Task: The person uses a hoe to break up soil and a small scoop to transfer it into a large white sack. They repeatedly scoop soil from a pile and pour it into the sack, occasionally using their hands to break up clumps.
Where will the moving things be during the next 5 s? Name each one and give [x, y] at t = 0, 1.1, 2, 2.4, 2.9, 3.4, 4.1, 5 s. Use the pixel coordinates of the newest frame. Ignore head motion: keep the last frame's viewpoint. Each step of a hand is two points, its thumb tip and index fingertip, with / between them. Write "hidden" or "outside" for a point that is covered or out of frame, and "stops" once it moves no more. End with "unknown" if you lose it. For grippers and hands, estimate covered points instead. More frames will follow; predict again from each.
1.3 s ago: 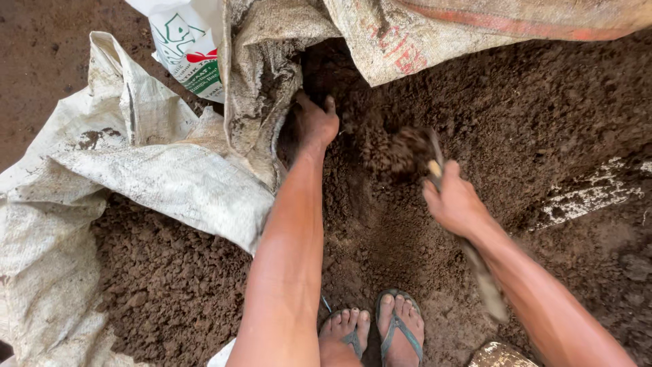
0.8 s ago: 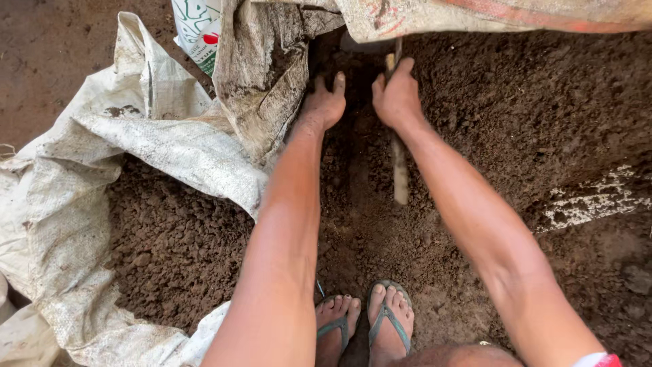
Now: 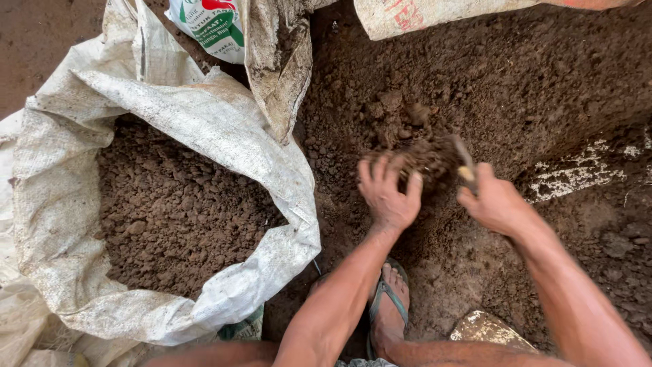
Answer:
short hand hoe with wooden handle: [472, 180] [471, 196] [395, 198] [464, 211] [449, 126] [511, 214] [439, 188] [384, 96]
left hand: [417, 176]/[401, 160] [436, 212]/[405, 174] [369, 197]/[346, 178] [444, 242]/[411, 202] [380, 156]/[349, 129] [445, 228]/[428, 192] [390, 196]/[369, 175] [323, 131]/[299, 139]
right hand: [461, 191]/[473, 182] [468, 208]/[474, 200] [389, 207]/[400, 199] [460, 223]/[468, 220] [434, 116]/[447, 112] [496, 217]/[507, 214] [422, 186]/[435, 179] [372, 84]/[385, 76]

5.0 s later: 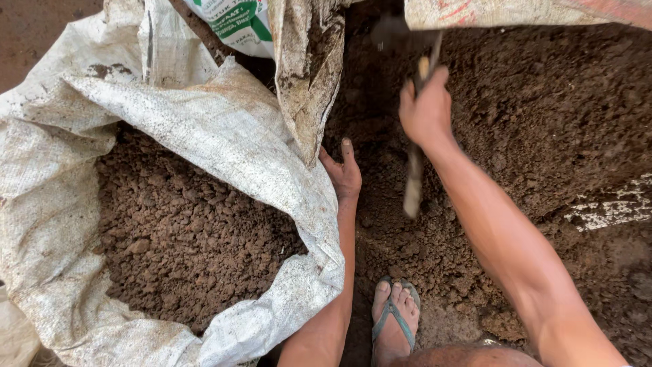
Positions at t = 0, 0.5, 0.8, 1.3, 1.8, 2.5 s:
short hand hoe with wooden handle: [419, 107] [408, 127] [407, 178] [511, 191] [402, 172] [454, 164]
left hand: [345, 137]/[315, 140] [340, 136]/[317, 138] [358, 146]/[336, 134] [405, 182]/[385, 156] [340, 145]/[319, 137] [381, 143]/[363, 123]
right hand: [406, 92]/[422, 84] [390, 112]/[408, 101] [388, 170]/[399, 161] [484, 170]/[507, 158] [375, 159]/[388, 148] [435, 143]/[449, 134]

